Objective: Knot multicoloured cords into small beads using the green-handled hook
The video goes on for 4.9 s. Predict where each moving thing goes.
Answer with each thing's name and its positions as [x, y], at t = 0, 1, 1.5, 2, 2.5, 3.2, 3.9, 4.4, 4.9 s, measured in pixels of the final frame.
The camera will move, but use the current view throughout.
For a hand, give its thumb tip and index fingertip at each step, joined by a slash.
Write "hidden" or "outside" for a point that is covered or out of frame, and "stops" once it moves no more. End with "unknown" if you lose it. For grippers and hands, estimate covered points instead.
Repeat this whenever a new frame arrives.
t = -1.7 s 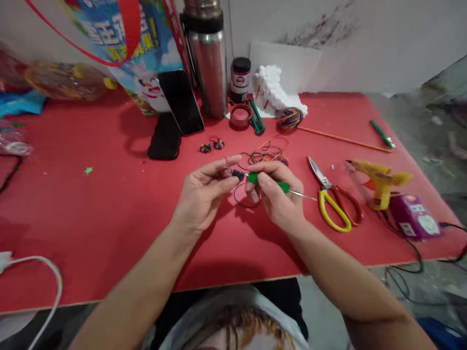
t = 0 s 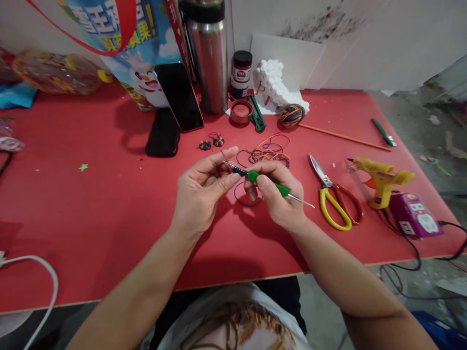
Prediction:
green-handled crochet hook: [268, 184] [268, 190] [264, 193] [264, 189] [267, 189] [274, 190] [285, 188] [288, 187] [276, 173]
multicoloured cord with partly knotted bead: [239, 172] [234, 170] [236, 170] [233, 170] [230, 168] [225, 168] [223, 177] [230, 195] [234, 175]
left hand: [244, 175]/[234, 152] [242, 172]/[230, 147] [245, 174]/[233, 149] [240, 174]/[229, 147] [237, 173]/[226, 143] [232, 173]/[224, 144] [231, 180]/[231, 154] [239, 196]/[245, 178] [242, 178]/[238, 154]
right hand: [257, 179]/[249, 174] [249, 192]/[245, 174] [246, 188]/[237, 176] [248, 188]/[241, 173] [248, 188]/[238, 173] [253, 188]/[241, 175] [262, 190]/[252, 181] [276, 188]/[265, 185] [269, 168]/[257, 165]

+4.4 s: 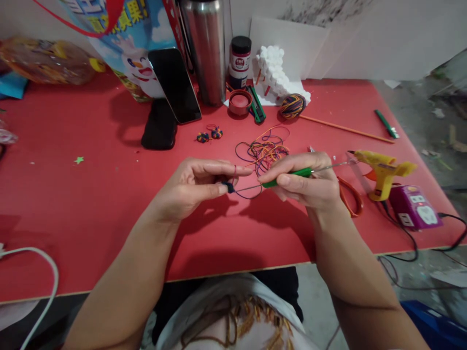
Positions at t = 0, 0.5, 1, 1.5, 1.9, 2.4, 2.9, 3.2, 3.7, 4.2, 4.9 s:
green-handled crochet hook: [287, 178] [276, 164] [272, 167] [271, 173] [256, 185] [271, 175] [282, 177] [282, 174] [286, 179] [283, 177] [275, 165]
multicoloured cord with partly knotted bead: [228, 187] [232, 166] [231, 167] [233, 163] [233, 163] [228, 171] [226, 176] [226, 169] [223, 181] [233, 194] [240, 167]
left hand: [237, 188]/[244, 169] [241, 170]/[236, 144] [244, 171]/[236, 145] [240, 163]/[232, 140] [245, 163]/[232, 141] [240, 174]/[235, 142] [239, 179]/[238, 148] [234, 173]/[232, 141] [230, 185]/[242, 158] [244, 194]/[252, 168] [247, 168]/[241, 141]
right hand: [275, 179]/[264, 176] [268, 158]/[256, 156] [265, 160]/[252, 158] [261, 169]/[250, 158] [242, 181]/[234, 164] [257, 176]/[242, 165] [267, 176]/[254, 167] [269, 172]/[257, 162] [273, 179]/[258, 171] [278, 172]/[260, 178] [268, 156]/[253, 157]

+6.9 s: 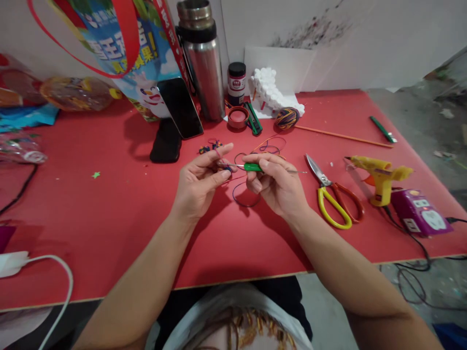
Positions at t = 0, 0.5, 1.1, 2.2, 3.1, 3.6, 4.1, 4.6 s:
green-handled crochet hook: [261, 168] [254, 179] [255, 179] [278, 180] [261, 176] [264, 178] [277, 177] [264, 174]
multicoloured cord with partly knotted bead: [228, 170] [229, 168] [222, 174] [223, 190] [229, 171] [223, 174] [219, 187] [232, 177]
left hand: [236, 172]/[229, 145] [236, 164]/[226, 146] [231, 171]/[228, 147] [225, 190]/[243, 172] [238, 171]/[230, 150] [225, 176]/[230, 150] [218, 184]/[239, 167] [239, 178]/[234, 147]
right hand: [259, 160]/[248, 160] [248, 173]/[235, 163] [251, 181]/[236, 164] [272, 174]/[260, 173] [258, 173]/[244, 160] [260, 177]/[246, 164] [271, 170]/[260, 167] [261, 167]/[247, 161]

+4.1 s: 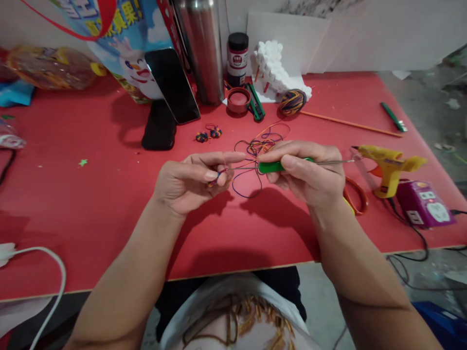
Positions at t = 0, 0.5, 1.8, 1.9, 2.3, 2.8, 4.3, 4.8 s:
green-handled crochet hook: [285, 165] [269, 163] [282, 166] [269, 163] [275, 158] [271, 170] [272, 161] [261, 164]
multicoloured cord with partly knotted bead: [218, 176] [233, 166] [228, 180] [239, 178] [242, 171] [244, 169] [232, 154] [237, 160]
left hand: [217, 173]/[241, 155] [241, 167]/[236, 131] [231, 181]/[246, 154] [241, 177]/[247, 152] [250, 167]/[245, 142] [249, 164]/[251, 144] [237, 152]/[232, 137] [246, 163]/[236, 139]
right hand: [279, 157]/[266, 154] [266, 155]/[251, 147] [282, 155]/[259, 161] [272, 154]/[255, 152] [264, 152]/[256, 147] [252, 163]/[247, 155] [251, 156]/[245, 153] [242, 162]/[237, 156]

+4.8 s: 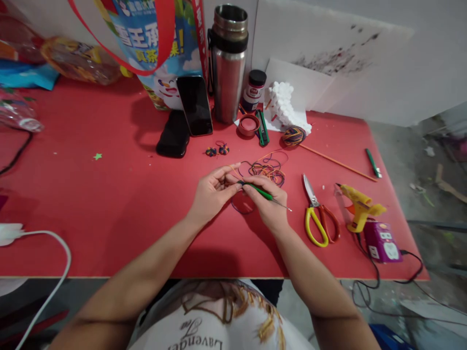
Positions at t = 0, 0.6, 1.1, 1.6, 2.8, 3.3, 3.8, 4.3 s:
left hand: [248, 188]/[242, 165] [243, 183]/[243, 167] [244, 185]/[242, 168] [246, 191]/[244, 168] [244, 187]/[244, 165] [249, 188]/[243, 165] [245, 185]/[237, 162] [240, 185]/[232, 158]

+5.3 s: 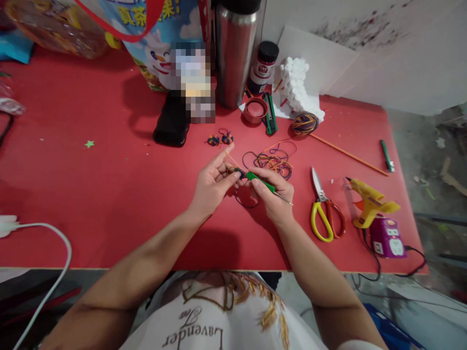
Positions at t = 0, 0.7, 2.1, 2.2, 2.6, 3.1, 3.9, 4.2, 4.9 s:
green-handled crochet hook: [261, 182] [263, 181] [272, 186] [273, 184] [277, 181] [280, 183] [282, 186] [280, 187] [282, 181]
multicoloured cord with partly knotted bead: [241, 174] [243, 176] [249, 179] [251, 180] [255, 175] [256, 175] [256, 177] [254, 180] [257, 176]
left hand: [241, 174]/[235, 142] [243, 175]/[235, 145] [251, 181]/[248, 149] [251, 181]/[252, 151] [247, 175]/[248, 154] [240, 175]/[244, 150] [243, 182]/[251, 166] [250, 190]/[261, 173] [254, 185]/[250, 183]
right hand: [252, 181]/[248, 170] [252, 179]/[249, 169] [252, 181]/[254, 179] [255, 179]/[258, 176] [260, 176]/[261, 173] [261, 176]/[263, 171] [262, 179]/[264, 175] [260, 180]/[260, 177] [263, 175]/[265, 172]

